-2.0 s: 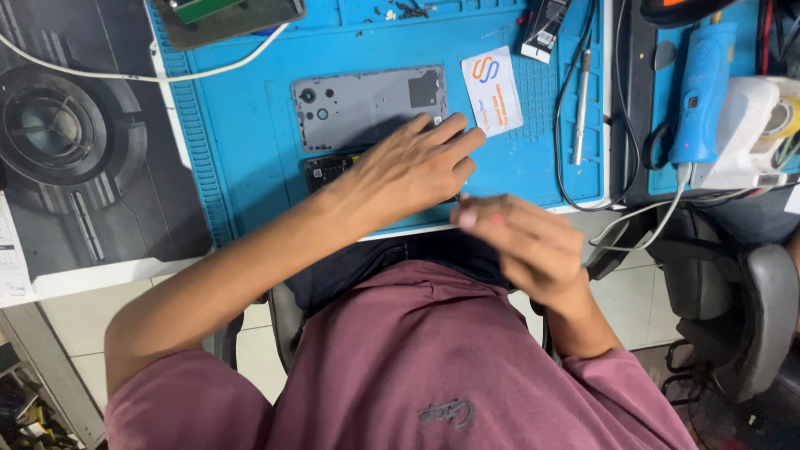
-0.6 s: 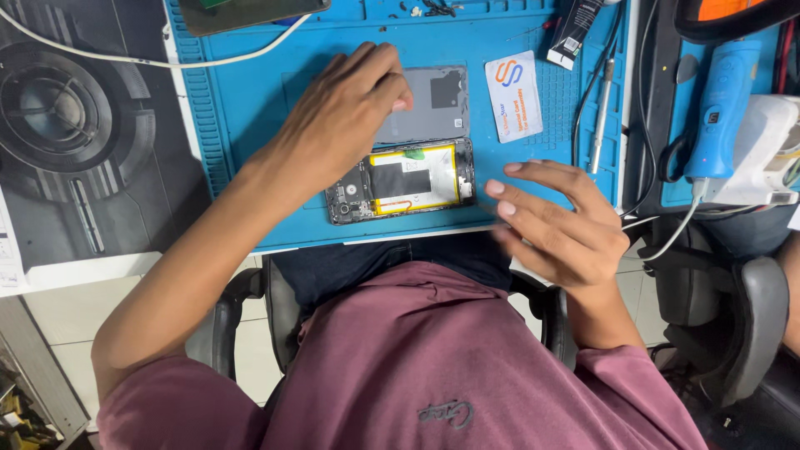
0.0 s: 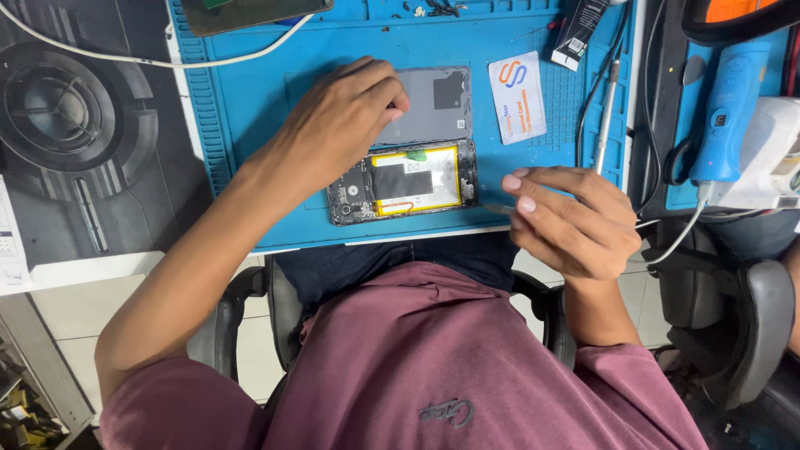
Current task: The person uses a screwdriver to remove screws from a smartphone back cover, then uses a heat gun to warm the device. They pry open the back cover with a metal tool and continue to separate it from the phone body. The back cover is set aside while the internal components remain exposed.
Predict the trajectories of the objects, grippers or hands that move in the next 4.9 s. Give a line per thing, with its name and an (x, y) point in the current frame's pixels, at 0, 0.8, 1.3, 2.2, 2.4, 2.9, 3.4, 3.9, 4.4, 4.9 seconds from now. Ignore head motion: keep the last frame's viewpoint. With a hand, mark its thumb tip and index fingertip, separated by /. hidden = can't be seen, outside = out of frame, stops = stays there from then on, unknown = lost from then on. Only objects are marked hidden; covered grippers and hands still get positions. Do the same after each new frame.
precision screwdriver with red cap: (512, 212) (512, 210) (516, 209) (510, 148) (506, 145) (489, 136) (479, 136) (494, 127) (501, 120) (525, 120)
left hand: (397, 114)/(394, 111) (456, 222)/(465, 184) (463, 223)/(470, 196) (390, 108)/(388, 101) (392, 110)/(391, 103) (393, 114)/(391, 103) (428, 142)/(421, 132) (456, 166)/(458, 136) (453, 166)/(464, 136) (457, 155)/(460, 139)
right hand: (506, 197)/(521, 188) (506, 195)/(525, 188) (508, 210)/(537, 186) (509, 148)/(544, 119) (507, 143)/(540, 115) (475, 139)/(484, 100) (490, 128)/(480, 98) (514, 115)/(498, 79) (504, 103)/(510, 70) (516, 114)/(560, 67)

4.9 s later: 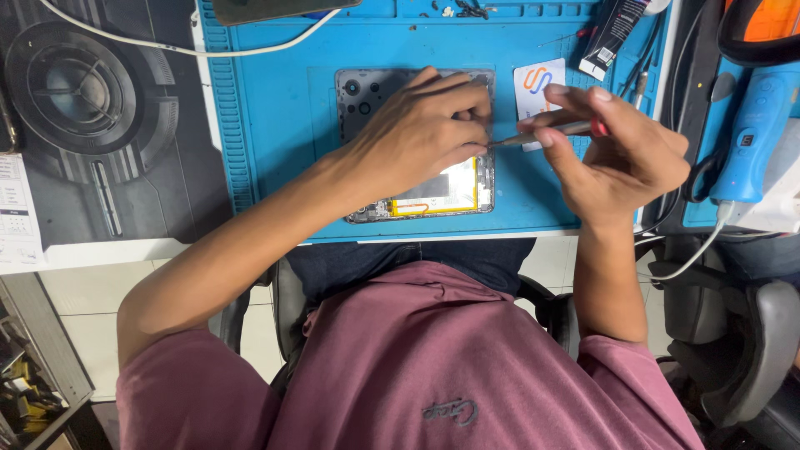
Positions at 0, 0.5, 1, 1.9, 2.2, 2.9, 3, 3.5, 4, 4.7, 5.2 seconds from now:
precision screwdriver with red cap: (550, 132) (553, 134) (537, 135) (541, 137) (546, 138) (547, 139) (556, 138) (447, 148) (392, 148) (388, 172) (354, 153)
left hand: (475, 161)/(480, 146) (476, 163)/(478, 148) (470, 162)/(472, 149) (474, 166)/(481, 146) (475, 164)/(480, 146) (478, 157)/(479, 144) (470, 137)/(470, 129) (394, 108)/(407, 92) (355, 236)/(360, 138) (355, 230)/(358, 138) (355, 228)/(355, 135)
right hand: (540, 125)/(591, 82) (550, 121)/(602, 81) (523, 127)/(560, 90) (528, 132)/(567, 99) (537, 130)/(579, 95) (538, 132)/(584, 100) (554, 131)/(609, 96) (443, 149)/(456, 112) (397, 143)/(403, 103) (371, 160)/(356, 131) (363, 162)/(333, 133)

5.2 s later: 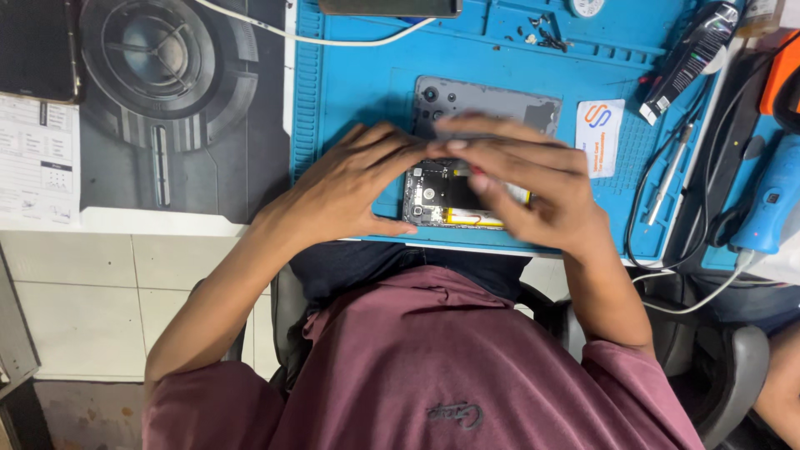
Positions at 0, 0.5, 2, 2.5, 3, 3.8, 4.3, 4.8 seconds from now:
precision screwdriver with red cap: (468, 166) (478, 176) (455, 151) (426, 200) (426, 193) (426, 181) (434, 166) (439, 154)
left hand: (412, 233)/(435, 145) (423, 216)/(440, 143) (425, 116)/(433, 103) (489, 132)/(495, 119) (446, 107)/(465, 97) (415, 237)/(401, 146) (416, 238)/(400, 130) (417, 236)/(394, 140)
right hand: (470, 175)/(455, 144) (476, 164)/(477, 126) (451, 156)/(464, 114) (415, 210)/(392, 198) (437, 190)/(405, 162) (406, 191)/(388, 170) (417, 172)/(408, 147) (424, 178)/(405, 153)

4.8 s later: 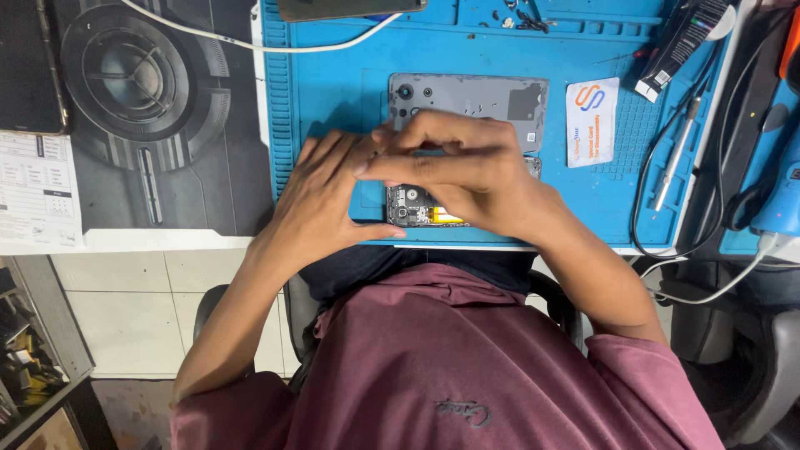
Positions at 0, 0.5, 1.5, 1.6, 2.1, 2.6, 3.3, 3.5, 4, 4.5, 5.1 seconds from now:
precision screwdriver with red cap: (398, 159) (398, 163) (392, 175) (393, 171) (386, 161) (390, 175) (395, 172) (393, 178) (403, 183) (442, 153) (465, 186)
left hand: (403, 237)/(371, 141) (402, 238)/(378, 135) (402, 238)/(378, 136) (402, 239)/(378, 135) (402, 239)/(376, 151) (404, 239)/(371, 137) (404, 241)/(377, 144) (405, 240)/(377, 136) (395, 186)/(387, 151) (402, 174)/(397, 164) (385, 164)/(395, 150)
right hand: (386, 184)/(358, 162) (407, 166)/(369, 146) (389, 209)/(366, 164) (378, 180)/(359, 150) (402, 167)/(375, 127) (398, 202)/(367, 167) (397, 178)/(359, 156) (377, 185)/(357, 151) (392, 178)/(370, 150) (430, 151)/(432, 114) (465, 171)/(469, 141)

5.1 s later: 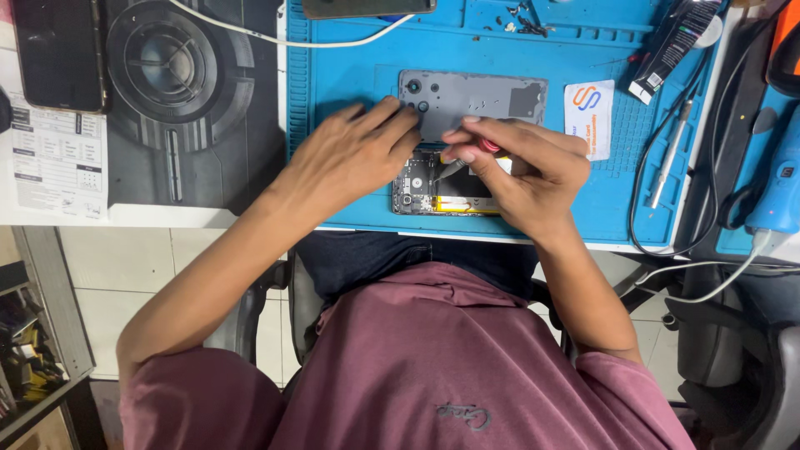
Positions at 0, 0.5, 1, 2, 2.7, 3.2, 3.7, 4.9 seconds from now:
precision screwdriver with red cap: (462, 160) (451, 167) (425, 191) hidden hidden hidden hidden (474, 168)
left hand: (390, 148)/(400, 135) (392, 151)/(391, 138) (399, 162)/(393, 141) (406, 151)/(400, 138) outside unknown
right hand: (463, 147)/(467, 116) (440, 167)/(439, 134) (431, 210)/(399, 193) (430, 196)/(423, 160) (427, 194)/(438, 159) (417, 186)/(422, 159) (442, 167)/(436, 145) (467, 176)/(500, 133)

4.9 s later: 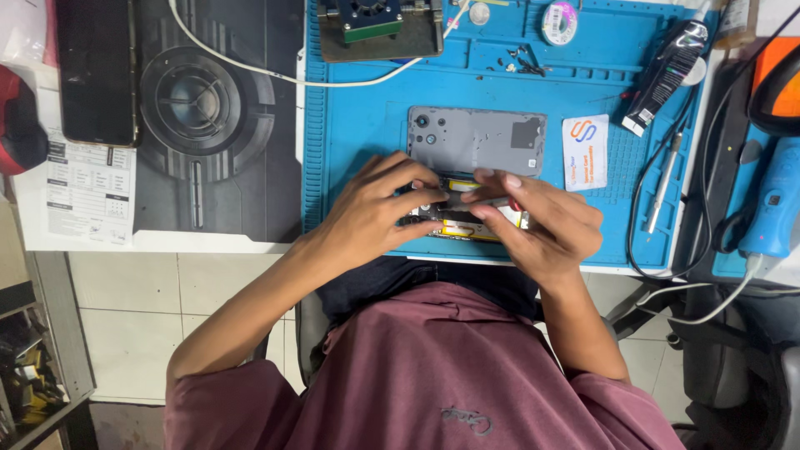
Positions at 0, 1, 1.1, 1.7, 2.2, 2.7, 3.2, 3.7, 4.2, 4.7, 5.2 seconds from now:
precision screwdriver with red cap: (481, 202) (451, 192) (450, 192) (424, 205) (413, 194) (419, 194) (425, 195) (429, 176) (450, 167) (444, 155) (425, 164)
left hand: (434, 230)/(439, 201) (459, 138)/(461, 128) (463, 138)/(465, 128) (431, 137)/(448, 111) (410, 247)/(407, 161) (411, 243)/(402, 162) (414, 233)/(411, 171) (413, 223)/(415, 188) (408, 205)/(407, 192) (397, 159)/(393, 149) (436, 138)/(446, 127)
right hand: (474, 209)/(505, 173) (433, 198)/(449, 167) (432, 198)/(449, 170) (401, 212)/(387, 196) (414, 197)/(404, 171) (423, 195)/(407, 162) (440, 188)/(417, 160) (423, 179)/(420, 139) (443, 174)/(459, 119) (431, 166)/(444, 121) (422, 176)/(418, 145)

